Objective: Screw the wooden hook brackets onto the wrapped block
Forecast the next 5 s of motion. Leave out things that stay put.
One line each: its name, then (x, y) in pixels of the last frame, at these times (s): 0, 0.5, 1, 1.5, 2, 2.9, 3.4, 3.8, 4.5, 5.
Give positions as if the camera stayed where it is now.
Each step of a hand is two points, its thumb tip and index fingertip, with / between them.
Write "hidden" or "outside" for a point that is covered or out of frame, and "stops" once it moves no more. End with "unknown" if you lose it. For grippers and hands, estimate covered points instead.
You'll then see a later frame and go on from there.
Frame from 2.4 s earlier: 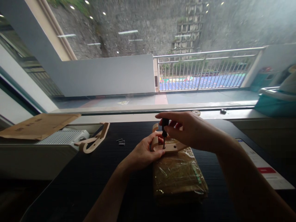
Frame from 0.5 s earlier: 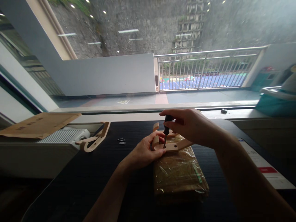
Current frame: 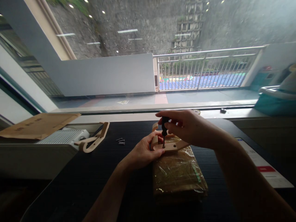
right hand: (169, 126)/(155, 117) (167, 123)/(158, 114) (167, 123)/(160, 115) (166, 125)/(156, 119) (165, 124)/(159, 120) (168, 124)/(158, 118) (170, 121)/(162, 116) (166, 126)/(157, 120) (170, 125)/(159, 118) (168, 124)/(160, 117)

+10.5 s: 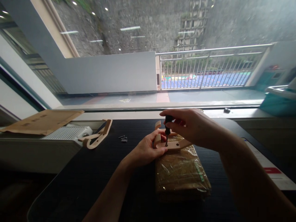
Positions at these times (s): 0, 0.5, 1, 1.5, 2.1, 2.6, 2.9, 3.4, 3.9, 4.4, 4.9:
black-handled screwdriver: (167, 129) (169, 128) (170, 128) (167, 129) (170, 128) (169, 128) (169, 129) (163, 129) (154, 129) (166, 130) (165, 129)
left hand: (168, 150)/(170, 136) (168, 149)/(169, 137) (168, 149)/(168, 135) (168, 149)/(169, 136) (168, 149)/(168, 134) (168, 149)/(168, 136) (167, 151)/(168, 136) (167, 150)/(167, 141) (167, 152)/(168, 145) (167, 151)/(168, 137) (169, 151)/(168, 141)
right hand: (170, 125)/(160, 117) (168, 123)/(165, 118) (170, 121)/(168, 122) (171, 123)/(160, 117) (171, 121)/(164, 115) (168, 118)/(165, 116) (167, 124)/(164, 121) (158, 122)/(157, 120) (156, 130)/(152, 130) (165, 127)/(162, 123) (166, 131)/(158, 121)

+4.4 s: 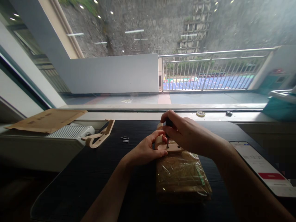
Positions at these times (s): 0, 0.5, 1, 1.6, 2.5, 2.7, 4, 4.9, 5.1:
left hand: (168, 153)/(169, 138) (170, 152)/(169, 143) stops
right hand: (167, 128)/(163, 125) (167, 132)/(159, 122) (167, 128)/(165, 122) (169, 127)/(164, 121) (169, 124)/(165, 117) (169, 124)/(165, 117) (172, 126)/(162, 118) (171, 127)/(165, 120) (170, 126)/(168, 121)

